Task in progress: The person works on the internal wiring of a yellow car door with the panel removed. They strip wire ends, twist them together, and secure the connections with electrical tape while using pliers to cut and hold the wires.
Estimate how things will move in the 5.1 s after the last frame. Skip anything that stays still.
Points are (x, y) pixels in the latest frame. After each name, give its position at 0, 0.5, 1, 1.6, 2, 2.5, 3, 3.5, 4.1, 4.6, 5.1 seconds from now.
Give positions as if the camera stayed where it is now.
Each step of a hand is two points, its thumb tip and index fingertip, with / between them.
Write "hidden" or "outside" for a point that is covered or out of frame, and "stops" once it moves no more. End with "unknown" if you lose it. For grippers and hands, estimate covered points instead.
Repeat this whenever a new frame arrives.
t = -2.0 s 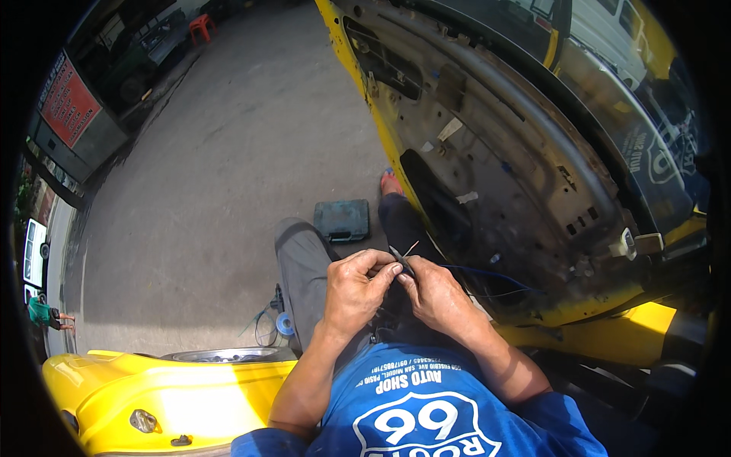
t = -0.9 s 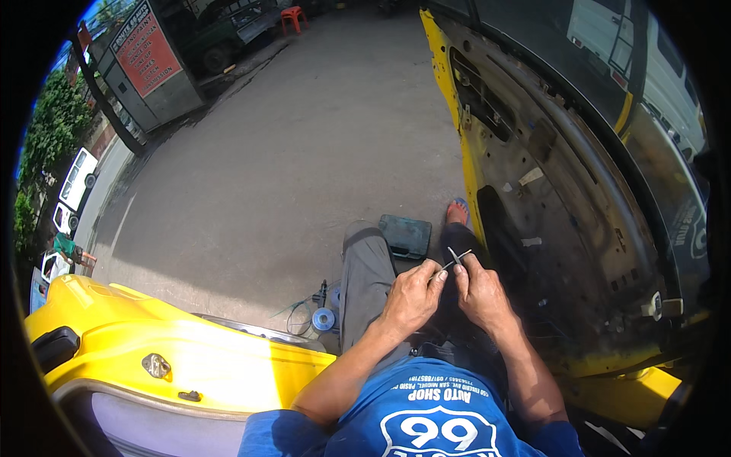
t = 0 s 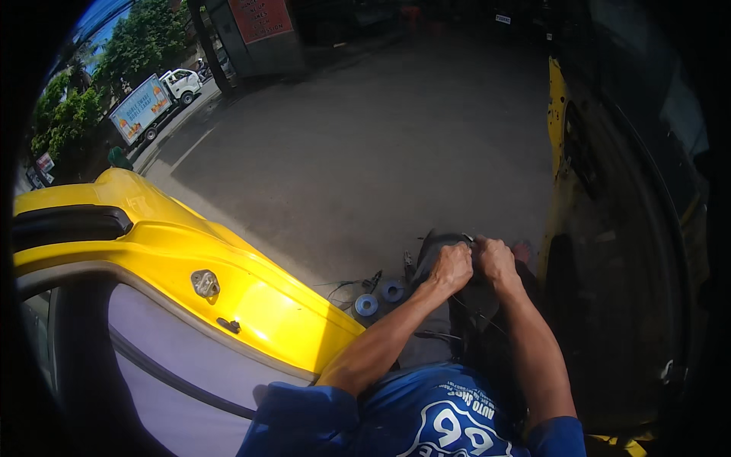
small cutting pliers: (474, 241) (532, 328) hidden hidden hidden hidden hidden hidden hidden hidden hidden
long thin black wire with stripped ends: (468, 241) (470, 267) (516, 294) (517, 315) (520, 298) (525, 303) (520, 313) (521, 313) (521, 309) (533, 279) (552, 302)
left hand: (475, 254)/(468, 262) (474, 268)/(476, 272) (513, 298)/(511, 299) (515, 319)/(514, 313) (512, 321)/(516, 319) (524, 307)/(526, 312) (516, 321)/(506, 317) (515, 320)/(511, 311) (510, 314)/(509, 307) (532, 290)/(525, 293) (552, 196)/(548, 192)
right hand: (492, 243)/(493, 243) (531, 334)/(524, 336) (549, 379)/(550, 383) (526, 316)/(526, 317) (550, 301)/(556, 309) (538, 305)/(541, 297) (535, 314)/(541, 311) (534, 319)/(541, 315) (534, 313)/(540, 308) (548, 269)/(538, 270) (582, 272)/(572, 273)

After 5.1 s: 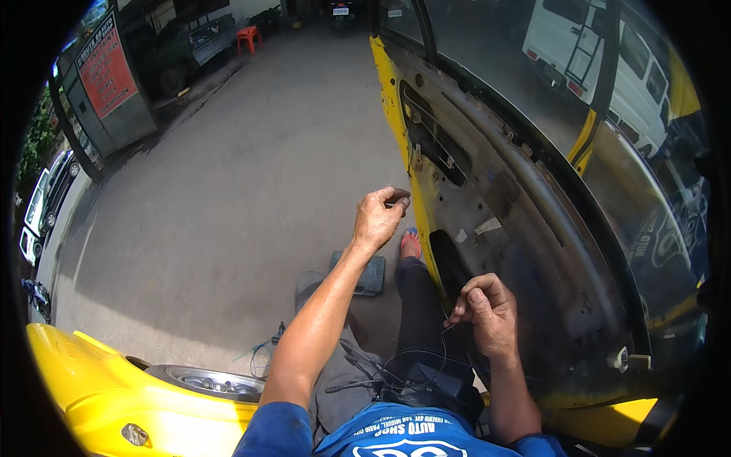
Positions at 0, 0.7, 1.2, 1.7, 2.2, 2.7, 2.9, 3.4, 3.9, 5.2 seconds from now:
long thin black wire with stripped ends: (444, 337) (442, 289) (442, 281) (440, 286) (426, 254) (433, 259) (436, 275) (437, 267) (428, 266) (442, 274)
short black door wire: hidden (407, 160) (411, 169) (416, 174) hidden hidden hidden (411, 174) stops
left hand: (410, 201)/(405, 197) (405, 161)/(404, 165) (406, 165)/(410, 167) (415, 174)/(420, 175) (416, 171)/(415, 175) (414, 176)/(416, 179) (411, 173)/(414, 179) (409, 175)/(413, 179) (416, 175)/(416, 177) (409, 169)/(417, 164)
right hand: (470, 291)/(458, 294) (431, 225)/(427, 223) (422, 182)/(422, 180) (425, 179)/(423, 179) (433, 189)/(434, 180) (434, 184)/(430, 189) (420, 200)/(418, 207) (420, 184)/(422, 180) (425, 187)/(426, 185) (420, 186)/(418, 180)

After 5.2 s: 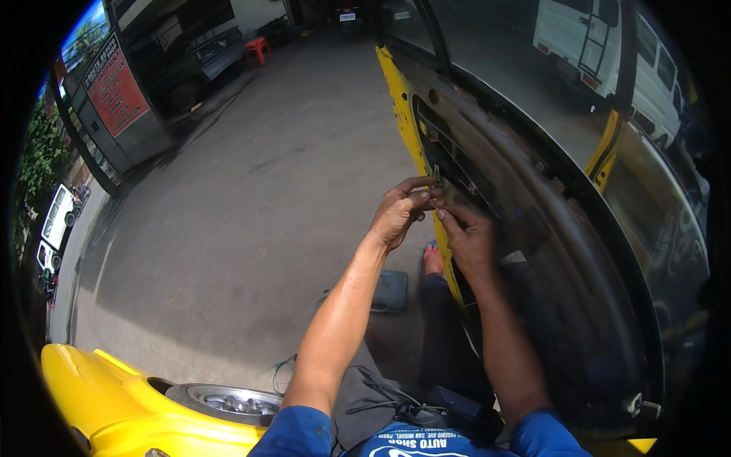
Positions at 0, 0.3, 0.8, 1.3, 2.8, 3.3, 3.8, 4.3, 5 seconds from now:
left hand: (427, 193)/(436, 186) (431, 200)/(439, 194) (430, 200)/(436, 193) (418, 187)/(420, 177) stops
right hand: (440, 212)/(437, 205) (445, 207)/(443, 205) (436, 209)/(432, 209) (437, 207)/(435, 203) (440, 201)/(440, 195) (444, 198)/(445, 194) (446, 197)/(448, 195) (443, 198)/(447, 194) (441, 200)/(442, 192)

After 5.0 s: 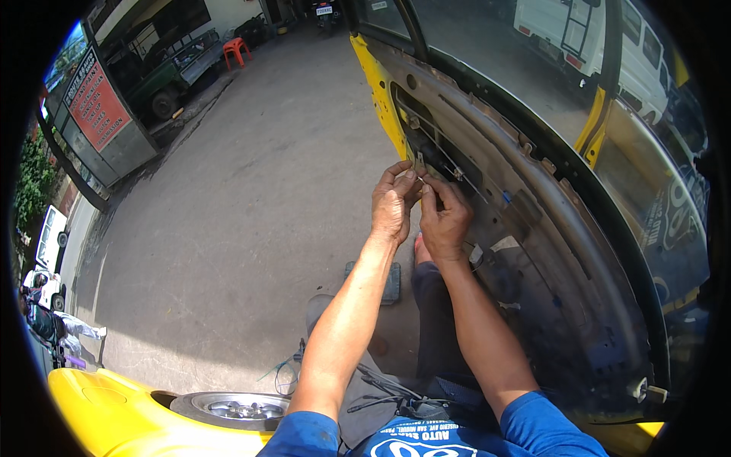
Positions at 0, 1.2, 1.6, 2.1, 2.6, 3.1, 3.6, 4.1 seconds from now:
long thin black wire with stripped ends: hidden hidden hidden hidden hidden (450, 270) (456, 296) (460, 299)
left hand: (411, 171)/(409, 163) (412, 173)/(410, 165) (426, 184)/(429, 182) (422, 176)/(420, 179) (416, 178)/(416, 185) (416, 180)/(415, 191) stops
right hand: (427, 188)/(427, 180) (426, 188)/(427, 183) (435, 186)/(431, 185) (437, 191)/(437, 182) (422, 202)/(425, 198) (425, 192)/(428, 191) (423, 199)/(427, 206) (419, 191)/(422, 187)

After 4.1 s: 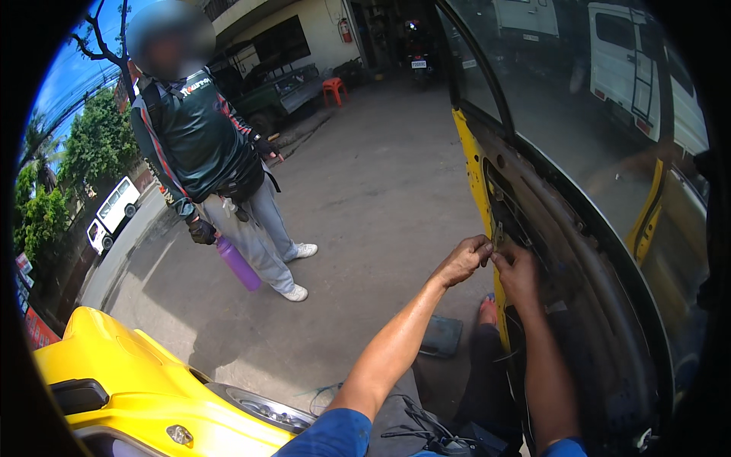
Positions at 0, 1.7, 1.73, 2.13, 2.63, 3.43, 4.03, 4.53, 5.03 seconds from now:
long thin black wire with stripped ends: (511, 355) (520, 366) (520, 370) (509, 359) (505, 356) (504, 342) (504, 333) (500, 319) (499, 323)
short black door wire: (493, 240) (489, 247) (489, 250) (483, 236) (482, 230) (481, 235) stops
left hand: (493, 245)/(490, 256) (486, 251)/(488, 252) (485, 251)/(487, 252) (482, 250)/(481, 253) (483, 244)/(481, 248) (483, 248)/(479, 251) stops
right hand: (494, 256)/(498, 253) (493, 270)/(484, 274) (492, 270)/(484, 273) (482, 271)/(488, 268) (486, 260)/(486, 264) (489, 265)/(490, 264) (494, 261)/(493, 264) (494, 257)/(489, 268) (493, 264)/(493, 265)

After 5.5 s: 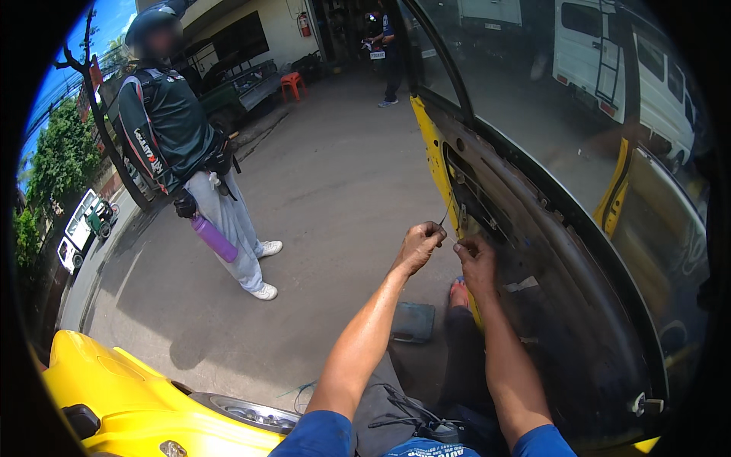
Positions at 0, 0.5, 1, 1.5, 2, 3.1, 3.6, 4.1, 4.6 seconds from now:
long thin black wire with stripped ends: (474, 303) (457, 246) (457, 246) (454, 242) (453, 240) (461, 241) (466, 253) (462, 244) (461, 243)
left hand: (443, 232)/(442, 236) (448, 232)/(451, 234) (453, 234)/(453, 237) (445, 231)/(447, 231) (442, 227)/(444, 226) (445, 228)/(449, 228) (452, 233)/(453, 234) stops

